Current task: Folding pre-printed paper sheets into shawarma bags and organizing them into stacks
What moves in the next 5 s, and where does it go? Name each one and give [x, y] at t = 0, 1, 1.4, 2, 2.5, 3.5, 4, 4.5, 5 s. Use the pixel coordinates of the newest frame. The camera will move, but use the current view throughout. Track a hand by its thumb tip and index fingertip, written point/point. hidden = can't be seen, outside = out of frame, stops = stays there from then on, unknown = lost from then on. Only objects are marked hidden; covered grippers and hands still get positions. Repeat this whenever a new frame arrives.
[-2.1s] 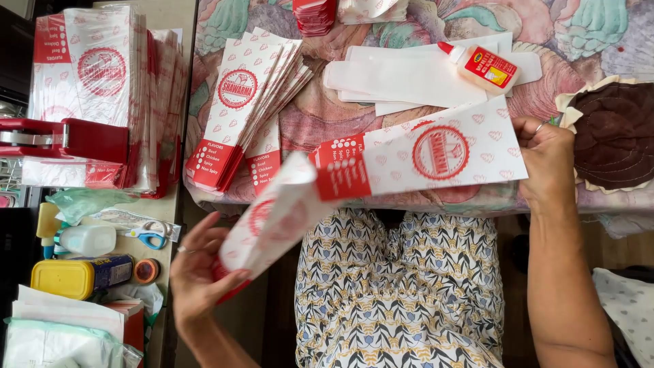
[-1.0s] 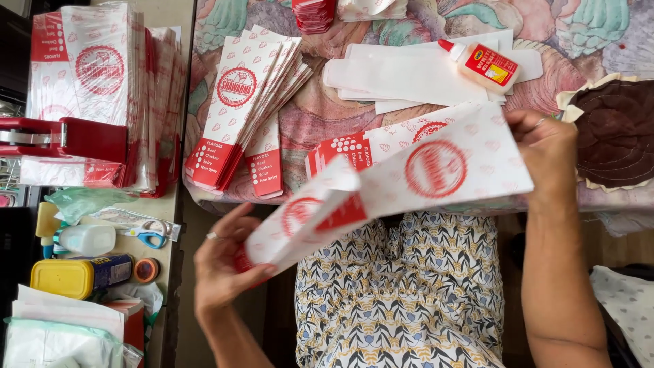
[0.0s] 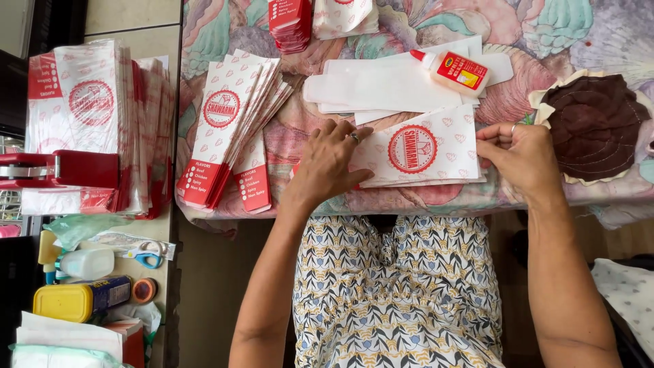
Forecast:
red and white shawarma paper bag: [401, 151] [334, 174] [334, 174] [334, 174] [334, 174] hidden hidden hidden hidden
bunch of red and white shawarma bags: [219, 125] [211, 126] [212, 126] [198, 135] [357, 188] [286, 219] [353, 212] [231, 240] [338, 220]
red and white shawarma paper bag: hidden hidden hidden hidden hidden hidden hidden [388, 159] [352, 158]
left hand: [370, 176]/[366, 131] [244, 148]/[191, 120] [230, 159]/[165, 118] [202, 163]/[150, 130] [323, 240]/[305, 168] [259, 273]/[229, 209] [321, 265]/[302, 197] [219, 300]/[174, 245] [304, 268]/[285, 206]
right hand: [476, 145]/[475, 139] [384, 188]/[372, 151] [390, 197]/[383, 138] [409, 167]/[403, 136] [422, 155]/[422, 143] [448, 144]/[449, 137] [420, 180]/[415, 147] [473, 138]/[473, 131] [402, 196]/[402, 179]

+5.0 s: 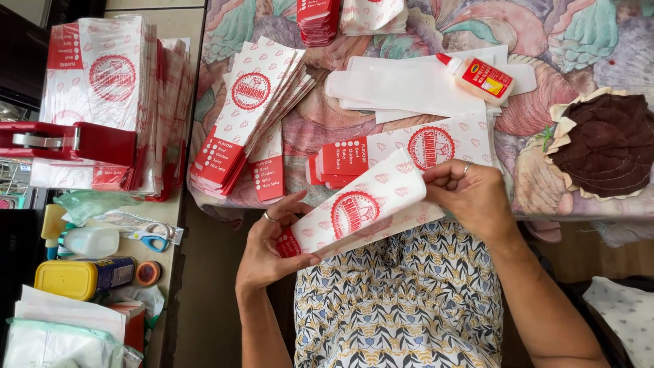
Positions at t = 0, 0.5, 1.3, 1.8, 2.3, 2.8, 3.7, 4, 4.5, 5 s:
bunch of red and white shawarma bags: [356, 213] [295, 222] [357, 218] [360, 218] [257, 231] [347, 225] [259, 235] [269, 235] [352, 230] [297, 230]
red and white shawarma paper bag: hidden [416, 170] [406, 146] [406, 146] hidden hidden hidden hidden hidden hidden
red and white shawarma paper bag: hidden hidden hidden hidden hidden hidden [418, 159] [404, 157] stops
left hand: [319, 258]/[304, 195] [268, 271]/[245, 211] [320, 268]/[304, 201] [317, 270]/[300, 204] [230, 283]/[194, 233] [306, 274]/[289, 211] [225, 293]/[192, 241] [225, 298]/[192, 242] [291, 273]/[274, 207] [268, 273]/[245, 217]
right hand: [419, 195]/[420, 178] [477, 147]/[486, 131] [432, 190]/[430, 174] [434, 179]/[434, 172] [493, 137]/[500, 133] [410, 199]/[413, 179] [497, 137]/[504, 130] [508, 124]/[503, 116] [417, 191]/[418, 182] [476, 146]/[479, 133]

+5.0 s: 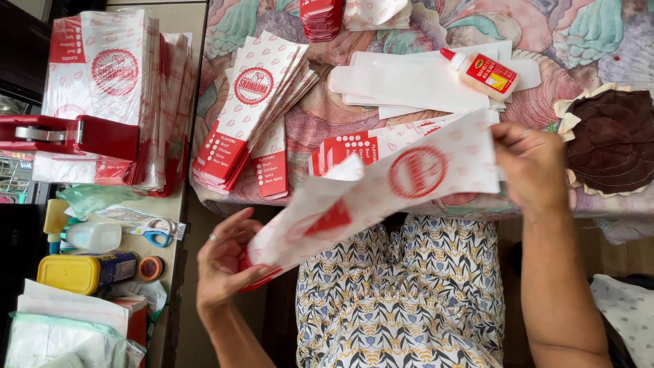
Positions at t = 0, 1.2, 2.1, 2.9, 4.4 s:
bunch of red and white shawarma bags: [298, 225] [270, 218] [436, 174] [405, 151] [405, 151]
red and white shawarma paper bag: hidden [434, 155] [431, 130] hidden hidden
left hand: [270, 268]/[247, 212] [249, 266]/[216, 206] [362, 183]/[372, 130] [368, 206]/[383, 119] [252, 133]/[207, 89]
right hand: [479, 141]/[481, 128] [502, 140]/[514, 129] [526, 124]/[497, 114] [435, 204]/[416, 116] [433, 183]/[435, 123]

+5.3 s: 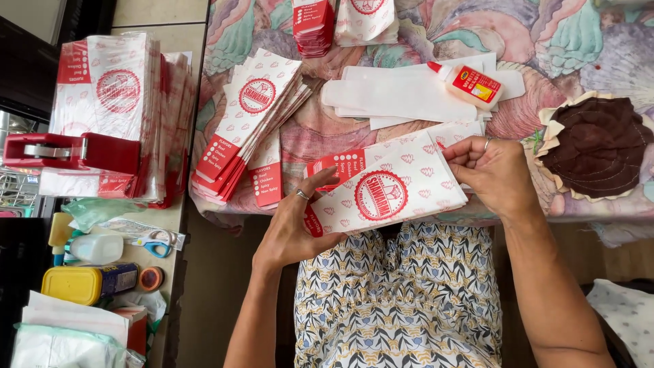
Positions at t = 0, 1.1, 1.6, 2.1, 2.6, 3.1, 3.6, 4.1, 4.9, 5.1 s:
bunch of red and white shawarma bags: [380, 194] [366, 215] [377, 214] [241, 231] [366, 221] [367, 215] [244, 229] [384, 214] [318, 221] [371, 221]
red and white shawarma paper bag: hidden hidden hidden [419, 162] [404, 153] [404, 153] hidden hidden hidden hidden
left hand: [341, 237]/[333, 166] [329, 262]/[314, 191] [341, 261]/[327, 189] [222, 283]/[184, 231] [333, 271]/[315, 199] [332, 265]/[314, 196] [223, 280]/[184, 233] [347, 254]/[335, 192] [290, 272]/[264, 213] [336, 258]/[323, 198]
right hand: [440, 166]/[444, 154] [425, 191]/[433, 177] [438, 183]/[437, 174] [487, 149]/[492, 139] [422, 199]/[423, 189] [437, 185]/[433, 177] [493, 153]/[498, 141] [447, 196]/[451, 175] [479, 145]/[483, 140] [430, 194]/[430, 180]

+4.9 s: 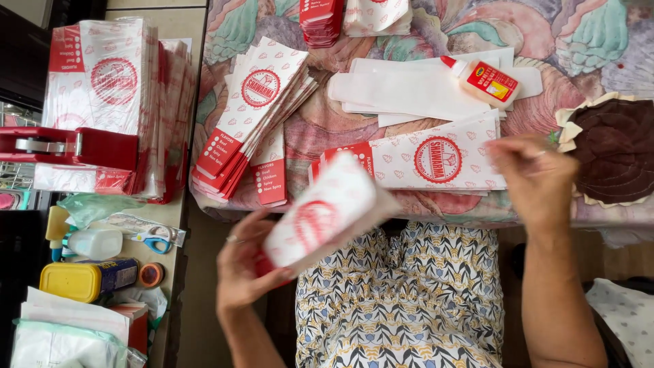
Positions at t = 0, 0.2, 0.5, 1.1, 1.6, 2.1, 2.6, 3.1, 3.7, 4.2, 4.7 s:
bunch of red and white shawarma bags: [319, 220] [373, 222] [378, 220] [246, 229] [332, 223] [275, 171] [434, 146] [414, 159] stops
red and white shawarma paper bag: hidden hidden hidden hidden [434, 189] [419, 151] hidden hidden hidden hidden hidden
left hand: [290, 274]/[264, 212] [337, 261]/[325, 199] [340, 270]/[327, 199] [215, 298]/[166, 242] [301, 261]/[284, 200] [244, 223]/[209, 152] [412, 178]/[414, 121] [383, 185]/[397, 123] [401, 170]/[395, 134] [293, 118]/[256, 87] [265, 144]/[215, 109]
right hand: [489, 146]/[494, 142] [436, 196]/[437, 182] [454, 189]/[449, 176] [520, 141]/[520, 127] [497, 161]/[499, 146] [499, 151]/[494, 142] [497, 150]/[500, 136] [444, 197]/[431, 122] [412, 178]/[410, 134] [454, 167]/[458, 129] [464, 173]/[469, 141]

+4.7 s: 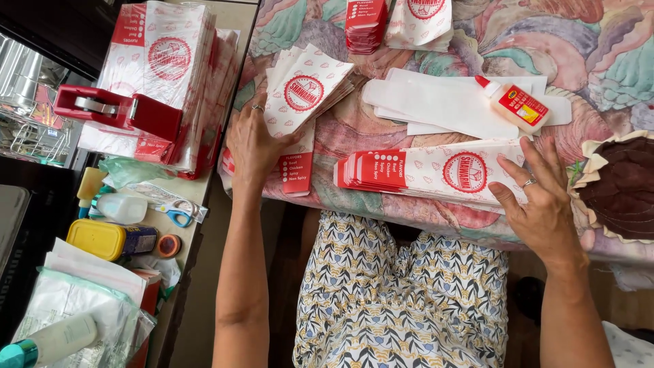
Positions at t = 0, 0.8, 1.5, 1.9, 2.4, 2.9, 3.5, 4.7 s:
bunch of red and white shawarma bags: [293, 106] [340, 113] [408, 196] [397, 202] [272, 195] [399, 218] [275, 211] [290, 216]
left hand: [299, 137]/[259, 97] [304, 152]/[276, 99] [363, 232]/[355, 166] [350, 236]/[343, 175] [239, 250]/[205, 199] [349, 258]/[342, 191] [245, 258]/[214, 208] [259, 257]/[237, 205]
right hand: [492, 188]/[501, 158] [506, 165]/[509, 147] [479, 191]/[491, 163] [476, 186]/[484, 168] [539, 168]/[534, 167] [472, 197]/[474, 188] [537, 166]/[538, 158] [538, 172]/[551, 155]

